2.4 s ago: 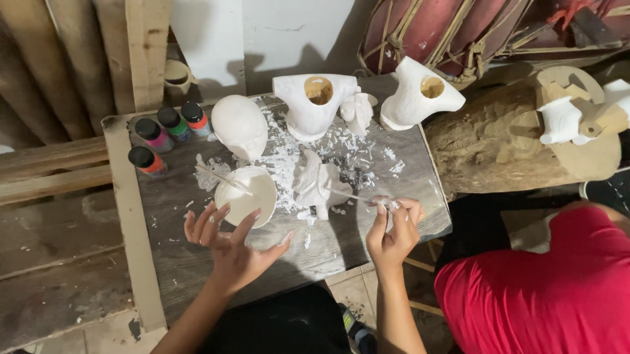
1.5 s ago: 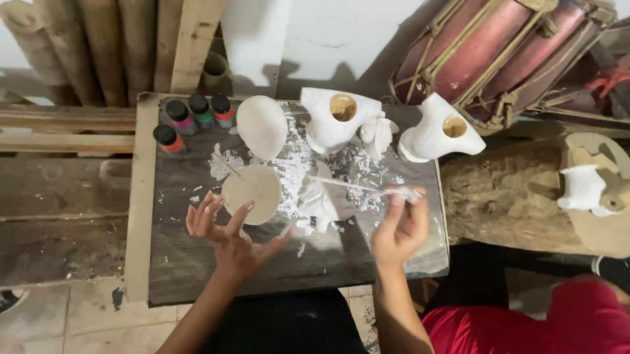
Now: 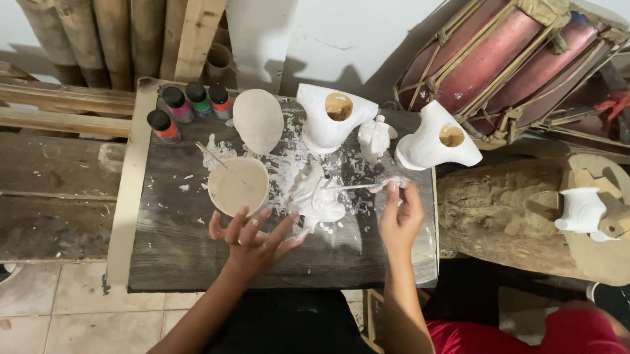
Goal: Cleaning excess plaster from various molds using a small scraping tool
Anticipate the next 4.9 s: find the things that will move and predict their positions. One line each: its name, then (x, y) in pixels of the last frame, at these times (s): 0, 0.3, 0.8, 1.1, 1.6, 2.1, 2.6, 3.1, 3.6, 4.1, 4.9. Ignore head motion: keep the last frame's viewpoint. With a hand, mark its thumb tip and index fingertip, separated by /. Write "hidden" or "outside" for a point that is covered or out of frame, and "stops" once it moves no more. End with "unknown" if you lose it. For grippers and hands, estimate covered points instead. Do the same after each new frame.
thin plaster-coated brush tool: (356, 187) (357, 194) (352, 197) (355, 185) (348, 185) (344, 181) (342, 173) (352, 183) (355, 200) (352, 213) (337, 232)
left hand: (305, 238)/(296, 216) (301, 241)/(300, 214) (301, 236)/(299, 207) (303, 237)/(301, 210) (303, 236)/(301, 208) (300, 232)/(300, 205) (298, 220)/(309, 210) (310, 218)/(308, 221) (299, 227)/(314, 222) (277, 218)/(313, 216) (291, 225)/(306, 216)
right hand: (396, 185)/(388, 186) (394, 191)/(389, 197) (387, 196)/(382, 198) (384, 185)/(382, 193) (374, 183)/(372, 191) (368, 179)/(365, 186) (362, 172)/(358, 177) (377, 192)/(373, 197) (385, 208)/(378, 213) (379, 218)/(371, 224) (362, 237)/(354, 239)

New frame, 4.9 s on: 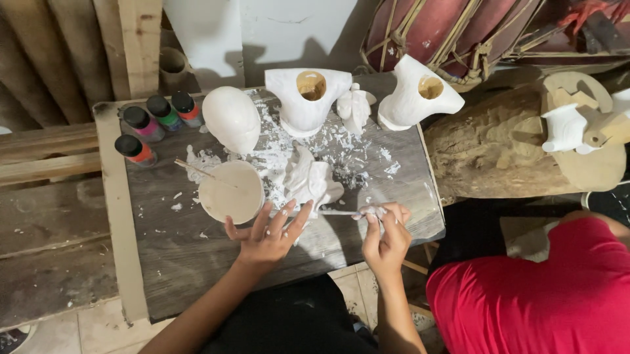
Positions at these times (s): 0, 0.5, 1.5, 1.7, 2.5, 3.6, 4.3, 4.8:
thin plaster-coated brush tool: (345, 212) (346, 217) (344, 210) (346, 206) (343, 203) (345, 192) (351, 157) (282, 165)
left hand: (298, 218)/(309, 205) (308, 216)/(315, 200) (306, 216)/(309, 203) (306, 219)/(311, 204) (307, 224)/(306, 202) (312, 229)/(308, 206) (309, 243)/(291, 218) (270, 231)/(240, 223)
right hand: (370, 211)/(362, 214) (374, 215)/(367, 219) (367, 207)/(361, 212) (373, 203)/(365, 208) (366, 197)/(360, 202) (361, 185)/(358, 189) (409, 163)/(401, 164) (273, 209)/(275, 188)

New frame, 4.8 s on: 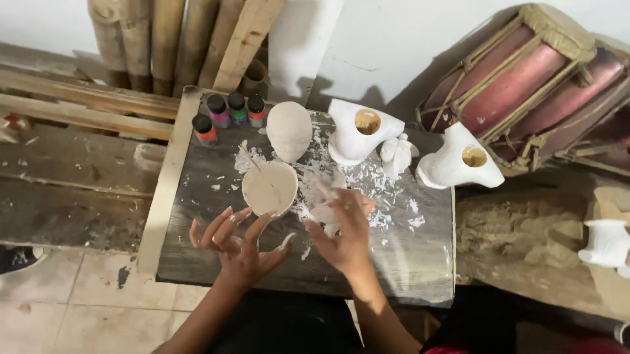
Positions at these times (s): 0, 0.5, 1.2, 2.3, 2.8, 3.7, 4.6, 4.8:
thin plaster-coated brush tool: (321, 182) (257, 168) stops
larger white carved puppet head: (325, 200) (325, 200) (325, 200) (325, 200) (341, 206) (345, 209) (384, 221) (402, 226)
left hand: (294, 231)/(274, 214) (319, 275)/(326, 265) (327, 243)/(325, 228) (325, 239)/(323, 224) (322, 240)/(316, 224) (328, 242)/(316, 225) (348, 252)/(344, 236) (362, 249)/(357, 232)
right hand: (303, 214)/(311, 197) (392, 195)/(379, 192) (369, 185)/(358, 174) (367, 183)/(348, 171) (365, 182)/(350, 170) (373, 191)/(361, 175) (427, 215)/(420, 196) (436, 231)/(434, 202)

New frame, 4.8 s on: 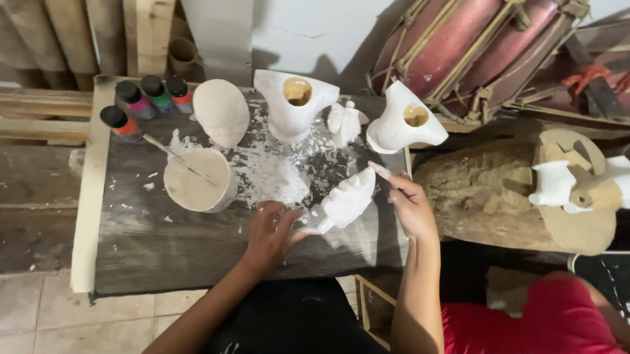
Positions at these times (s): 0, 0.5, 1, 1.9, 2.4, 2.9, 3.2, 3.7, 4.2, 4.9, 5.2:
larger white carved puppet head: (348, 199) (378, 197) (381, 185) (369, 177) stops
smaller white carved puppet head: (345, 123) (345, 123) (345, 123) (345, 123) (345, 123) (345, 123) (341, 125) (344, 128) (342, 128) (328, 139) (322, 145)
left hand: (309, 229)/(301, 212) (340, 208)/(333, 185) (339, 188)/(331, 161) (323, 171)/(320, 166) (335, 167)/(334, 164) (339, 158)/(338, 157) (339, 155)/(337, 157) (336, 152)/(335, 154) (339, 153)/(337, 154) (327, 167)/(325, 166) (320, 174)/(319, 173)
right hand: (385, 198)/(378, 169) (413, 200)/(412, 172) (416, 188)/(412, 168) (415, 182)/(406, 176) (380, 84)/(374, 91) (354, 91)/(356, 95) (354, 93)/(356, 95) (347, 103)/(358, 87) (355, 98)/(359, 84) (351, 107)/(346, 100) (346, 111)/(343, 106)

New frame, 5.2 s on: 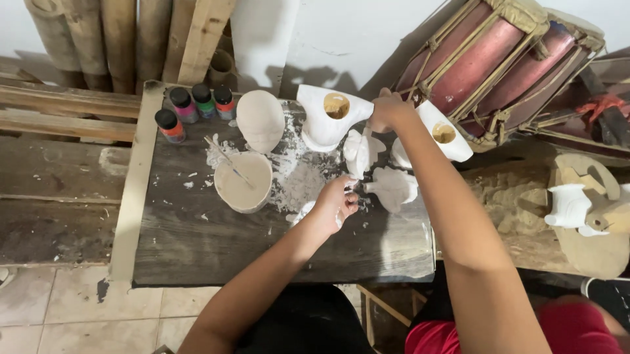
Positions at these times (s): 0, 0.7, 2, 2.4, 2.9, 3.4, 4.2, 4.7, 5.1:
thin plaster-coated brush tool: (227, 161) (227, 161) (227, 161) (227, 161) (227, 161) (234, 159) (251, 181) stops
smaller white carved puppet head: (357, 153) (346, 173) (311, 194) (310, 188) stops
left hand: (354, 180)/(352, 180) (341, 204)/(340, 203) (300, 230)/(301, 225) (299, 225)/(307, 223) (217, 168)/(199, 176) (211, 149)/(207, 135) (223, 147)/(222, 131) (203, 151)/(207, 138) (200, 151)/(204, 131)
right hand: (378, 123)/(374, 119) (373, 153)/(365, 147) (330, 171)/(322, 166) (340, 185)/(327, 171) (269, 182)/(284, 183) (229, 160)/(234, 162) (239, 184)/(237, 177) (239, 172)/(238, 180) (248, 171)/(242, 177)

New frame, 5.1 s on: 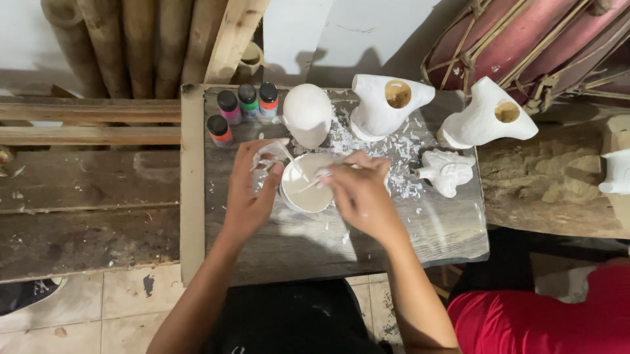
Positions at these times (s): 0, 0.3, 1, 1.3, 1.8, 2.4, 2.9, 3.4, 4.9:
thin plaster-coated brush tool: (315, 183) (371, 176) (395, 170) (396, 176) (401, 164) (403, 176) (405, 179) (400, 180) (400, 182)
left hand: (280, 165)/(279, 144) (276, 174)/(254, 140) (309, 197)/(276, 177) (315, 203)/(284, 187) (329, 211)/(296, 203) (346, 218)/(320, 210) (371, 216)/(361, 206) (385, 225)/(364, 202) (370, 221)/(359, 196)
right hand: (328, 180)/(320, 187) (419, 164)/(408, 164) (439, 168)/(431, 173) (434, 163)/(426, 169) (439, 162)/(431, 164) (439, 174)/(430, 178) (439, 179)/(431, 183) (439, 177)/(429, 182) (437, 179)/(426, 186)

